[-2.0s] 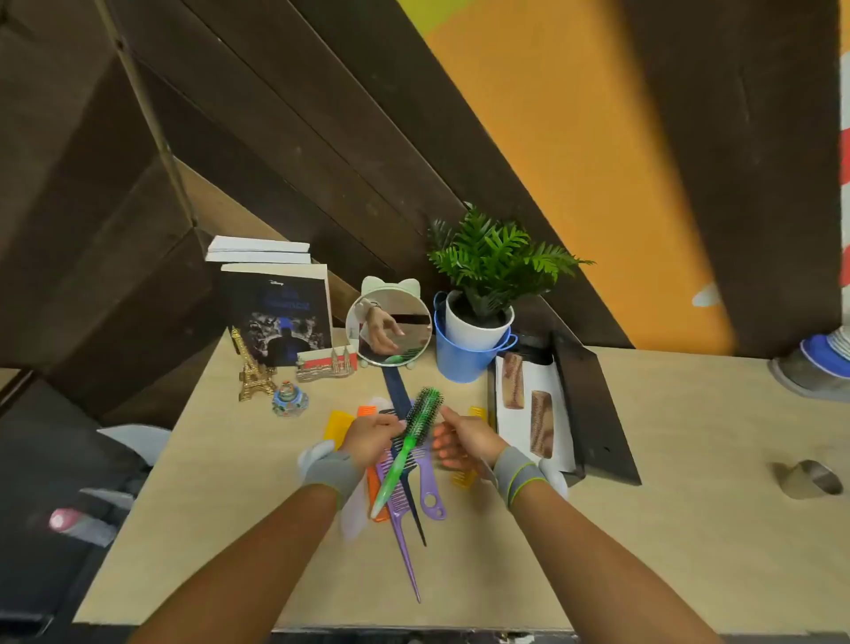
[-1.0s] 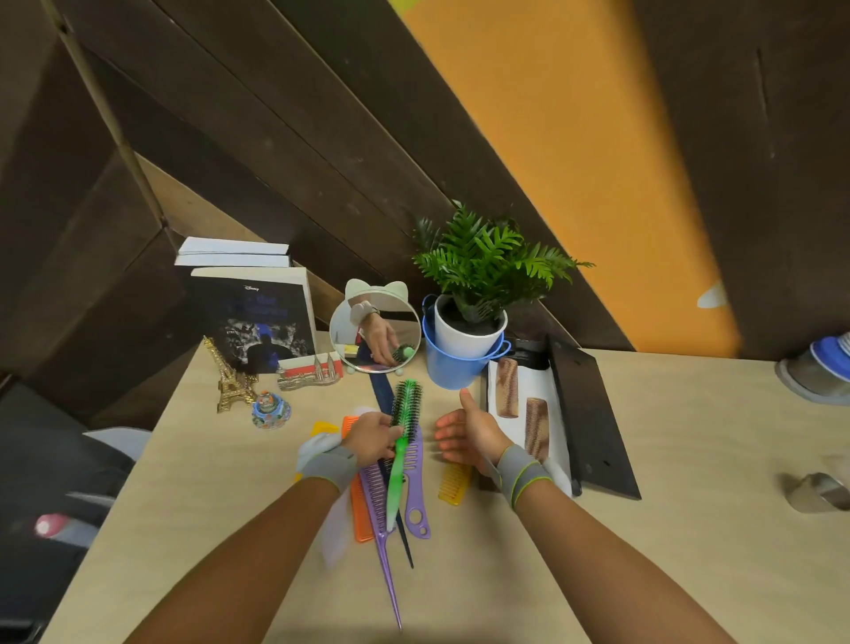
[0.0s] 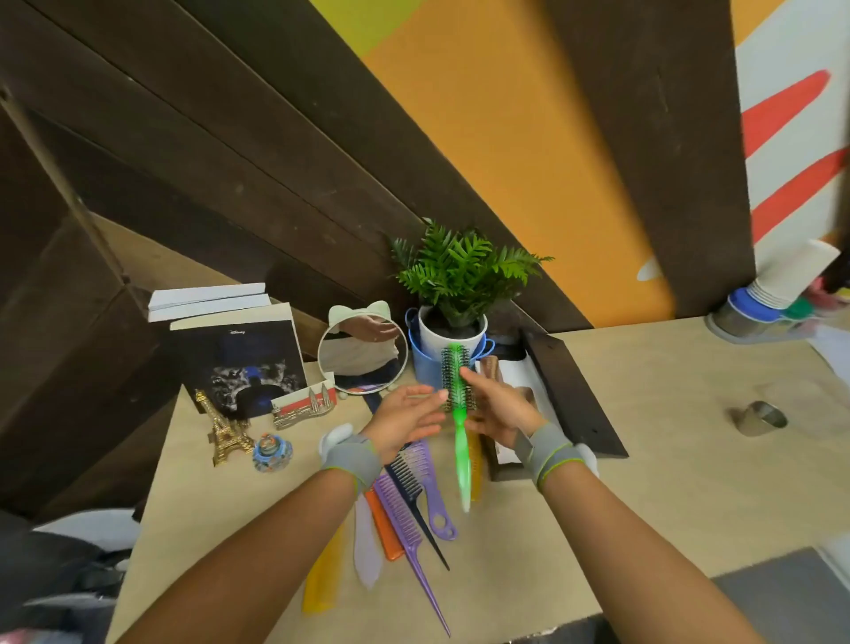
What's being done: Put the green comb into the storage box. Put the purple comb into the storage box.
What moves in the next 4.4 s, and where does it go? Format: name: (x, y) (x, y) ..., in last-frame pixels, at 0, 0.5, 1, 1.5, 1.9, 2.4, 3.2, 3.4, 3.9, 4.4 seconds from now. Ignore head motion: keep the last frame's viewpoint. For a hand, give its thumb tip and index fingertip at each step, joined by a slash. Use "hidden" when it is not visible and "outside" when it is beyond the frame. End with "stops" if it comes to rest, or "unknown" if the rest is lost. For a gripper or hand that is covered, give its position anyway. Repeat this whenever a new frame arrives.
green round hairbrush: (460, 422) (531, 402) (504, 406) (493, 408) stops
dark blue tail comb: (412, 502) (412, 502) (412, 502) (412, 502) (412, 502) (412, 502) (412, 498) (399, 490) (411, 457) (379, 459)
left hand: (445, 394)/(436, 389) (445, 393)/(444, 392) (433, 409)/(435, 408) (402, 434)/(407, 434) (412, 432)/(416, 433) (377, 456)/(380, 459) (337, 462)/(340, 465) (351, 458)/(351, 461) (405, 410)/(403, 415) (384, 401)/(386, 405)
right hand: (456, 373)/(448, 382) (520, 360)/(522, 376) (497, 369)/(499, 383) (492, 369)/(495, 380) (508, 370)/(503, 379) (452, 424)/(446, 422) (397, 487)/(410, 475) (386, 484)/(406, 473) (419, 414)/(421, 431) (416, 453)/(425, 458)

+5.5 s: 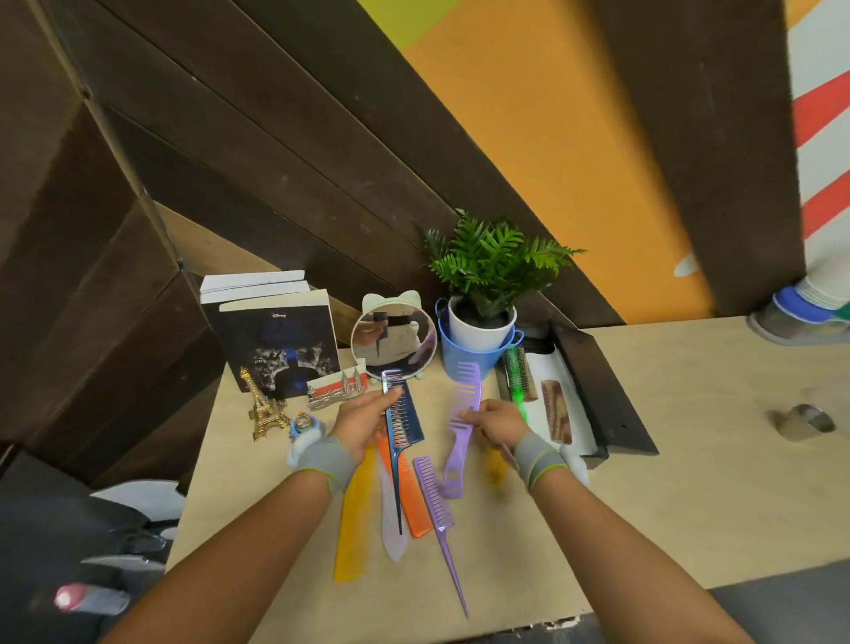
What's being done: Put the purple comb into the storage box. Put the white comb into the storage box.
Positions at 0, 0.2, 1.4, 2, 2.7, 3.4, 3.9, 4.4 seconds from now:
purple wide-tooth comb: (462, 428) (499, 400) (543, 410) stops
dark blue tail comb: (394, 442) (426, 430) (497, 413) (539, 400) stops
left hand: (402, 390)/(403, 393) (436, 378)/(437, 381) (509, 361)/(509, 364) (553, 351)/(545, 350) (483, 374)/(493, 388) (386, 422)/(392, 434) (361, 445)/(364, 453) (368, 439)/(371, 446)
right hand: (462, 420)/(477, 422) (500, 381)/(512, 391) (552, 363)/(549, 368) (548, 387)/(555, 387) (558, 377)/(555, 370) (460, 448)/(462, 451) (420, 485)/(442, 471) (418, 473)/(436, 471)

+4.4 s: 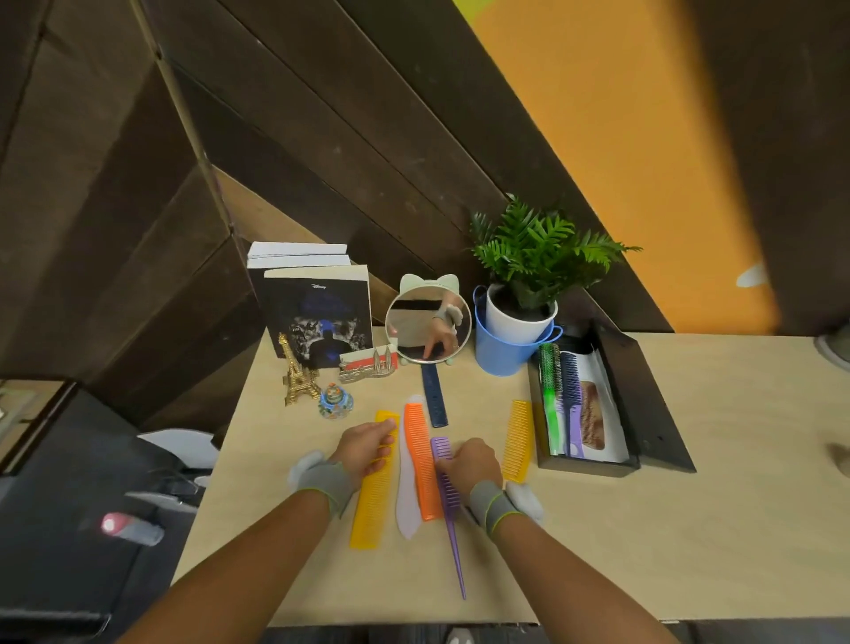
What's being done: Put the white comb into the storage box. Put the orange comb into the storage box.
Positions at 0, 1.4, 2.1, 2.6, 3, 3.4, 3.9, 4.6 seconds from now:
purple tail comb: (449, 509) (371, 430) (373, 425) (342, 439) (334, 444) (333, 445) (372, 438) (537, 416)
orange comb: (422, 461) (415, 461) (391, 424) (350, 435) (345, 442) (344, 442) (381, 443) (521, 418)
white comb: (408, 471) (408, 471) (408, 471) (406, 468) (413, 471) (420, 476) (443, 439) (590, 410)
left hand: (394, 418)/(395, 425) (382, 432)/(386, 417) (386, 401)/(390, 408) (359, 415)/(361, 415) (354, 424)/(357, 420) (355, 425)/(357, 419) (393, 429)/(398, 417) (529, 404)/(527, 397)
right hand: (439, 457)/(457, 458) (402, 456)/(427, 448) (400, 420)/(401, 426) (391, 456)/(421, 463) (396, 472)/(440, 444) (406, 469)/(437, 452) (445, 436)/(462, 430) (589, 389)/(604, 399)

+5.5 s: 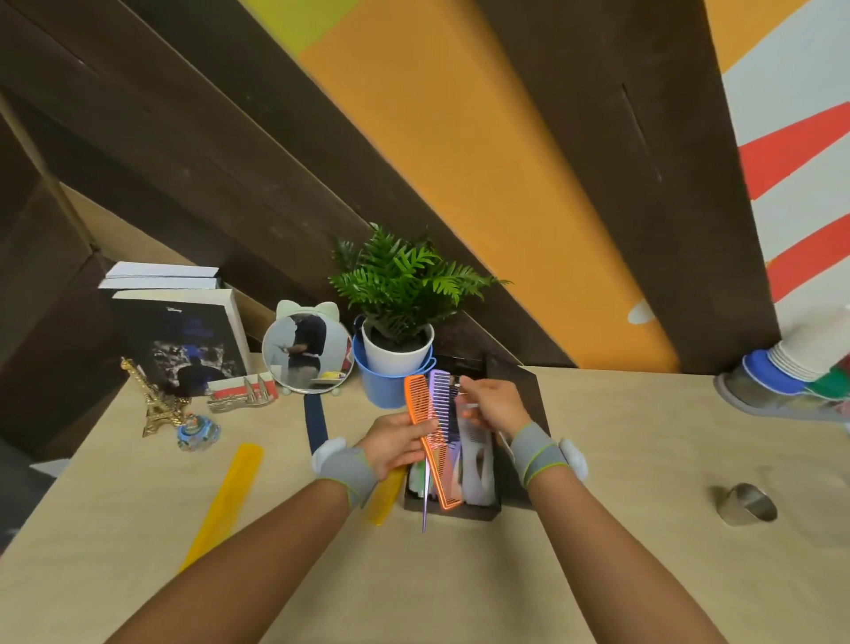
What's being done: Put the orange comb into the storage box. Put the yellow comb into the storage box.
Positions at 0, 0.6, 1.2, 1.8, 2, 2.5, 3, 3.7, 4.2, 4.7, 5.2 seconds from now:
purple tail comb: (434, 438) (477, 389) (457, 430) stops
orange comb: (430, 442) (433, 429) (433, 430) (453, 412) (463, 386) (458, 441) (463, 449) stops
short yellow wide-tooth comb: (386, 491) (386, 491) (386, 491) (386, 491) (386, 491) (386, 491) (386, 491) (386, 491) (363, 479) (362, 483) (299, 460)
left hand: (440, 421)/(443, 416) (444, 412)/(447, 412) (445, 413)/(441, 412) (457, 417)/(447, 418) (435, 418)/(433, 425) (404, 413)/(407, 422) (377, 413)/(387, 426) (292, 447)/(291, 457) (278, 456)/(274, 465) (264, 448)/(265, 454) (280, 443)/(281, 441)
right hand: (459, 380)/(460, 392) (485, 362)/(483, 369) (464, 362)/(459, 378) (462, 362)/(463, 365) (479, 341)/(479, 347) (470, 372)/(471, 372) (458, 381)/(458, 385) (364, 460)/(380, 447) (346, 494)/(366, 464) (359, 495)/(383, 477) (306, 463)/(297, 462)

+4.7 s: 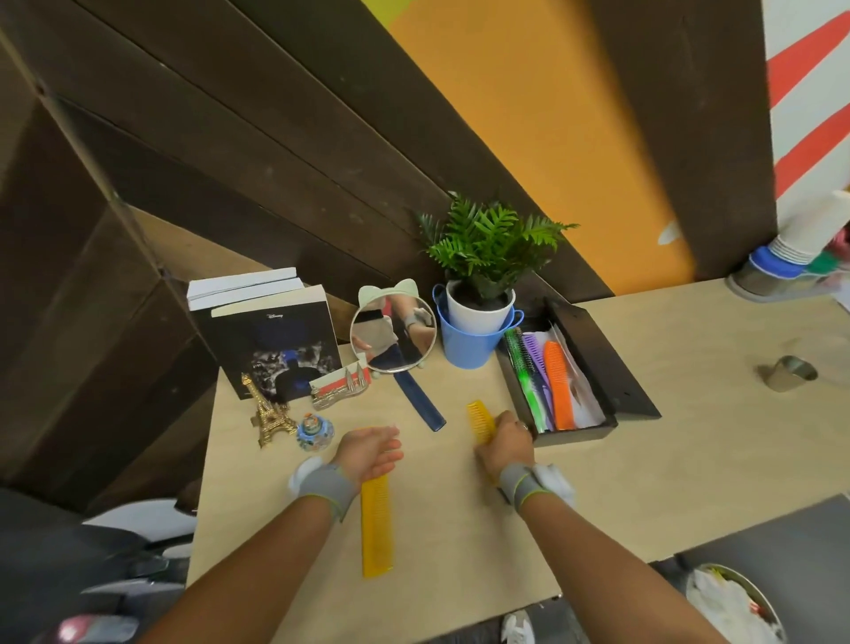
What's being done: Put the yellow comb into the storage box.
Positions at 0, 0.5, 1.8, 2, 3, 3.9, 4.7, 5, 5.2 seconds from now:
short yellow wide-tooth comb: (485, 436) (441, 426) (333, 460) (335, 453) (335, 437) (310, 455) (337, 447) (377, 434) (420, 413)
long yellow comb: (376, 511) (376, 511) (376, 511) (376, 511) (376, 511) (378, 501) (405, 475) (450, 397) (503, 368)
small dark blue comb: (418, 401) (418, 401) (423, 393) (425, 408) (338, 416) (314, 438) (342, 433) (383, 419) (426, 402)
left hand: (400, 425)/(400, 431) (413, 417)/(411, 415) (334, 425)/(334, 429) (334, 419)/(334, 425) (339, 403)/(338, 396) (313, 424)/(313, 415) (342, 418)/(342, 413) (389, 404)/(386, 398) (431, 390)/(430, 382)
right hand: (489, 445)/(501, 426) (444, 428)/(443, 427) (434, 429)/(441, 424) (425, 429)/(433, 432) (377, 461)/(400, 466) (371, 473)/(392, 467) (407, 454)/(414, 454) (459, 387)/(455, 381) (505, 362)/(501, 357)

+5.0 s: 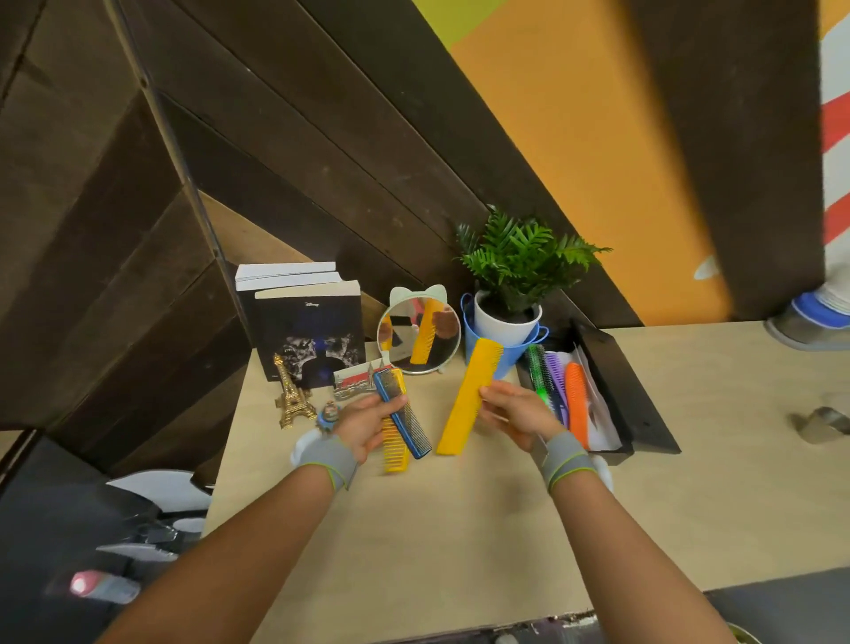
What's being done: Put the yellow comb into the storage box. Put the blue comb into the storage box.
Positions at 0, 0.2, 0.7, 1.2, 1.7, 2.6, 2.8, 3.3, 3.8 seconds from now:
short yellow wide-tooth comb: (393, 428) (437, 413) (532, 396) (540, 390) (570, 385) (575, 401) (578, 412) stops
long yellow comb: (469, 397) (524, 375) (635, 378) (610, 382) (702, 382) stops
small dark blue comb: (401, 414) (445, 404) (531, 389) (536, 386) (559, 382) (549, 385) (567, 390) (561, 397) (572, 414)
left hand: (408, 401)/(406, 395) (450, 392)/(450, 384) (539, 376)/(537, 371) (542, 374)/(542, 369) (564, 368)/(566, 363) (559, 368)/(554, 368) (578, 373)/(575, 375) (541, 370)/(535, 369) (526, 361)/(534, 369)
right hand: (478, 393)/(475, 387) (525, 374)/(522, 368) (602, 369)/(605, 367) (584, 373)/(572, 369) (574, 344)/(576, 349) (578, 352)/(570, 354) (565, 342)/(556, 350) (562, 363)/(556, 363) (553, 358)/(553, 363)

